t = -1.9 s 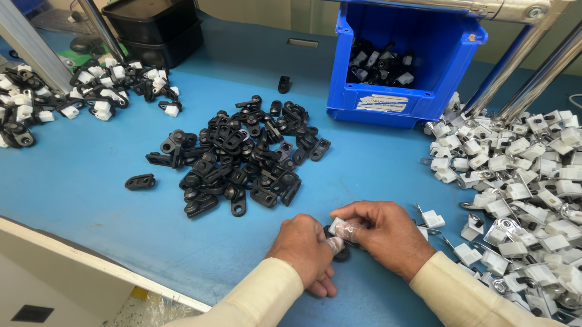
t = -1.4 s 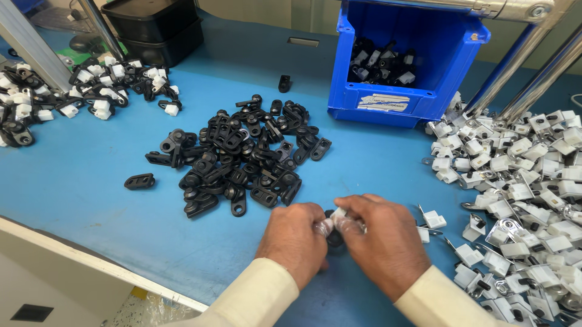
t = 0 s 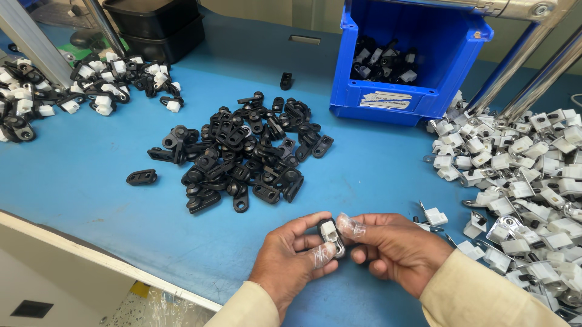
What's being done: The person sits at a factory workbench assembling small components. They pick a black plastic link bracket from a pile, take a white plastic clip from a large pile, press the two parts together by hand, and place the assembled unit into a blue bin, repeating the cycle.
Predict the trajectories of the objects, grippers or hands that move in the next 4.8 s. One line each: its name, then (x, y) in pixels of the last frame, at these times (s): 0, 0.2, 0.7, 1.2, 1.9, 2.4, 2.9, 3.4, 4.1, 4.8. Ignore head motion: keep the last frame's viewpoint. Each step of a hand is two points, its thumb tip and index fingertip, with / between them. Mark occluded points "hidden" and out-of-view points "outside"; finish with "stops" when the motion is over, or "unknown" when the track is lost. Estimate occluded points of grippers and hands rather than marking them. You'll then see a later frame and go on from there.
black plastic link bracket: (331, 236) (332, 237) (328, 244) (332, 239) (325, 235) (315, 232) (320, 225) (323, 225) (324, 234) (324, 236)
white plastic clip with metal tab: (329, 233) (329, 233) (326, 241) (329, 236) (321, 232) (311, 230) (319, 226) (323, 227) (324, 233) (323, 236)
left hand: (332, 247)/(329, 217) (331, 249)/(330, 219) (332, 252)/(327, 228) (334, 250)/(329, 226) (329, 242)/(320, 223) (321, 235)/(308, 226) (315, 230)/(321, 228) (322, 232)/(322, 235) (324, 235)/(321, 245) (322, 236)/(320, 247)
right hand: (343, 226)/(341, 236) (342, 229)/(342, 239) (348, 237)/(340, 230) (347, 243)/(341, 248) (343, 229)/(334, 246) (337, 233)/(325, 242) (345, 209)/(335, 216) (341, 226)/(329, 230) (341, 227)/(332, 236) (333, 249)/(331, 225)

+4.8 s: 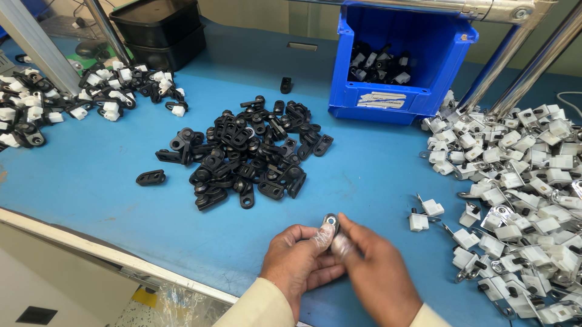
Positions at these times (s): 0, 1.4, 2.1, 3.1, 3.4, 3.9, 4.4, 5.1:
black plastic link bracket: (329, 227) (333, 244) hidden hidden hidden hidden hidden hidden
white plastic clip with metal tab: (328, 227) (335, 242) hidden hidden hidden hidden hidden hidden
black plastic link bracket: (323, 145) (323, 145) (323, 145) (327, 142) (321, 146) (325, 196) (317, 233) (316, 231)
white plastic clip with metal tab: (432, 208) (432, 208) hidden (382, 226) (388, 222) (376, 209) (344, 218) (329, 221)
left hand: (329, 225)/(326, 237) (330, 257)/(328, 241) (332, 261)/(332, 250) (317, 136)/(334, 126) (318, 141)/(327, 136) (325, 191)/(321, 179) (313, 228)/(301, 219) (317, 228)/(304, 228)
right hand: (339, 238)/(336, 217) (352, 236)/(343, 236) (423, 194)/(420, 182) (399, 231)/(370, 215) (385, 230)/(382, 212) (365, 218)/(364, 202) (345, 223)/(340, 205) (327, 230)/(331, 216)

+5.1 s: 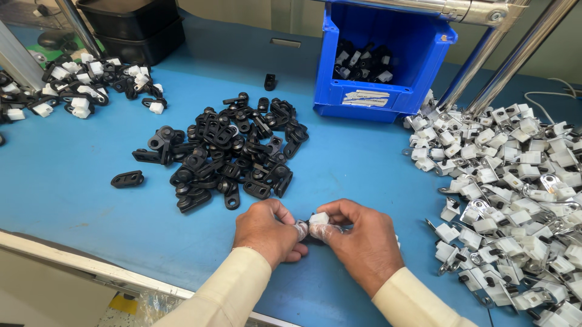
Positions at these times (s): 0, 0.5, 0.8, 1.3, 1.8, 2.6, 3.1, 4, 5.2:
black plastic link bracket: (305, 231) (297, 226) (299, 226) (301, 226) (304, 227) (307, 223) (304, 216) (303, 224) (305, 226)
white plastic clip with metal tab: (318, 221) (310, 221) (308, 222) (305, 222) (307, 213) (308, 209) (310, 211) (302, 222) (302, 223)
left hand: (306, 228)/(293, 228) (297, 232)/(292, 237) (295, 224)/(293, 236) (291, 218)/(293, 227) (317, 228)/(295, 242) (300, 224)/(293, 216) (315, 233)/(300, 202) (307, 234)/(301, 210) (308, 234)/(302, 213)
right hand: (317, 229)/(320, 215) (314, 232)/(312, 210) (313, 236)/(311, 215) (311, 228)/(305, 211) (314, 216)/(305, 204) (316, 214)/(303, 195) (310, 207)/(311, 206) (311, 217)/(314, 225) (321, 217)/(312, 226)

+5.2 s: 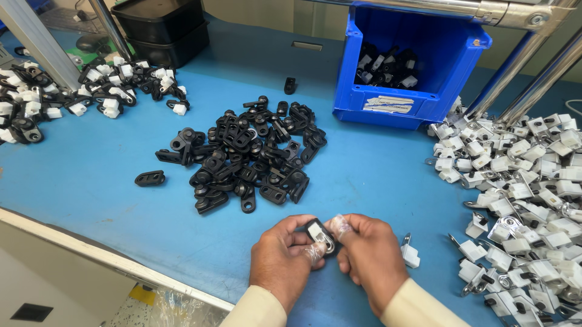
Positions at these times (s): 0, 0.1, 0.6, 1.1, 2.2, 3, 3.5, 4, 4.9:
black plastic link bracket: (319, 235) (315, 233) (317, 231) (313, 236) (319, 219) (326, 233) (323, 227) (322, 230) (334, 255)
white plastic clip with metal tab: (316, 233) (314, 230) (313, 227) (312, 233) (319, 221) (329, 234) (327, 228) (321, 227) (335, 250)
left hand: (322, 243)/(317, 222) (322, 242)/(315, 221) (321, 235)/(312, 223) (323, 241)/(311, 226) (323, 222)/(321, 227) (333, 238)/(328, 241) (326, 229)/(324, 239) (316, 228)/(317, 234) (329, 268)/(328, 259)
right hand: (336, 227)/(326, 235) (332, 238)/(323, 233) (337, 223)/(330, 236) (329, 226)/(322, 236) (340, 215)/(328, 227) (333, 212)/(335, 232) (332, 219)/(327, 225) (335, 269)/(328, 227) (351, 244)/(340, 243)

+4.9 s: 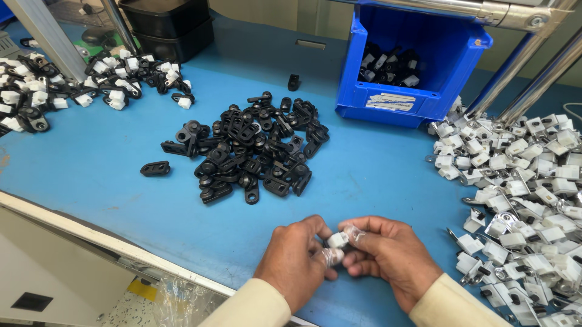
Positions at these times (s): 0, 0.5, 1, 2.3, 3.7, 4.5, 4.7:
white plastic clip with metal tab: (411, 246) (411, 246) (404, 251) (377, 217) (369, 215) (357, 219) (354, 222)
black plastic link bracket: (302, 182) (302, 182) (302, 182) (341, 231) (354, 236) (345, 235) (341, 236)
left hand: (331, 257)/(331, 249) (320, 258)/(319, 252) (290, 174)/(295, 152) (348, 223)/(344, 212) (343, 223)/(335, 215) (340, 220)/(338, 235) (335, 220)/(335, 233)
right hand: (353, 235)/(342, 235) (416, 178)/(408, 166) (401, 270)/(386, 241) (372, 226)/(370, 202) (366, 225)/(373, 204) (363, 236)/(360, 212) (359, 238)/(358, 215)

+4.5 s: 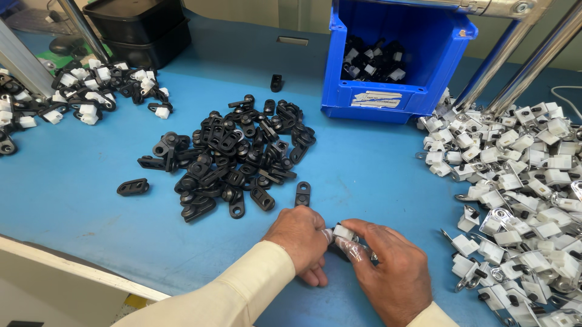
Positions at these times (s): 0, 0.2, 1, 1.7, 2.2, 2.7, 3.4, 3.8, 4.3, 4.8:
white plastic clip with metal tab: (344, 233) (341, 237) (340, 228) (340, 225) (340, 223) (339, 223) (336, 226) (342, 227) (344, 230) (329, 228)
black plastic link bracket: (335, 246) (331, 247) (332, 235) (338, 243) (338, 240) (336, 239) (336, 240) (334, 234) stops
left hand: (328, 231)/(327, 246) (323, 231)/(324, 244) (351, 246)/(327, 258) (331, 227)/(332, 232) (344, 234)/(325, 254) (326, 229)/(327, 238) (334, 242)/(332, 221) (335, 249)/(335, 218) (339, 253)/(333, 212) (331, 241)/(328, 215)
right hand: (353, 247)/(348, 222) (349, 249)/(346, 226) (350, 232)/(339, 218) (343, 229)/(336, 210) (353, 231)/(337, 206) (343, 227)/(336, 210) (346, 233)/(334, 208) (348, 229)/(343, 218) (345, 225)/(345, 223) (346, 219)/(341, 235)

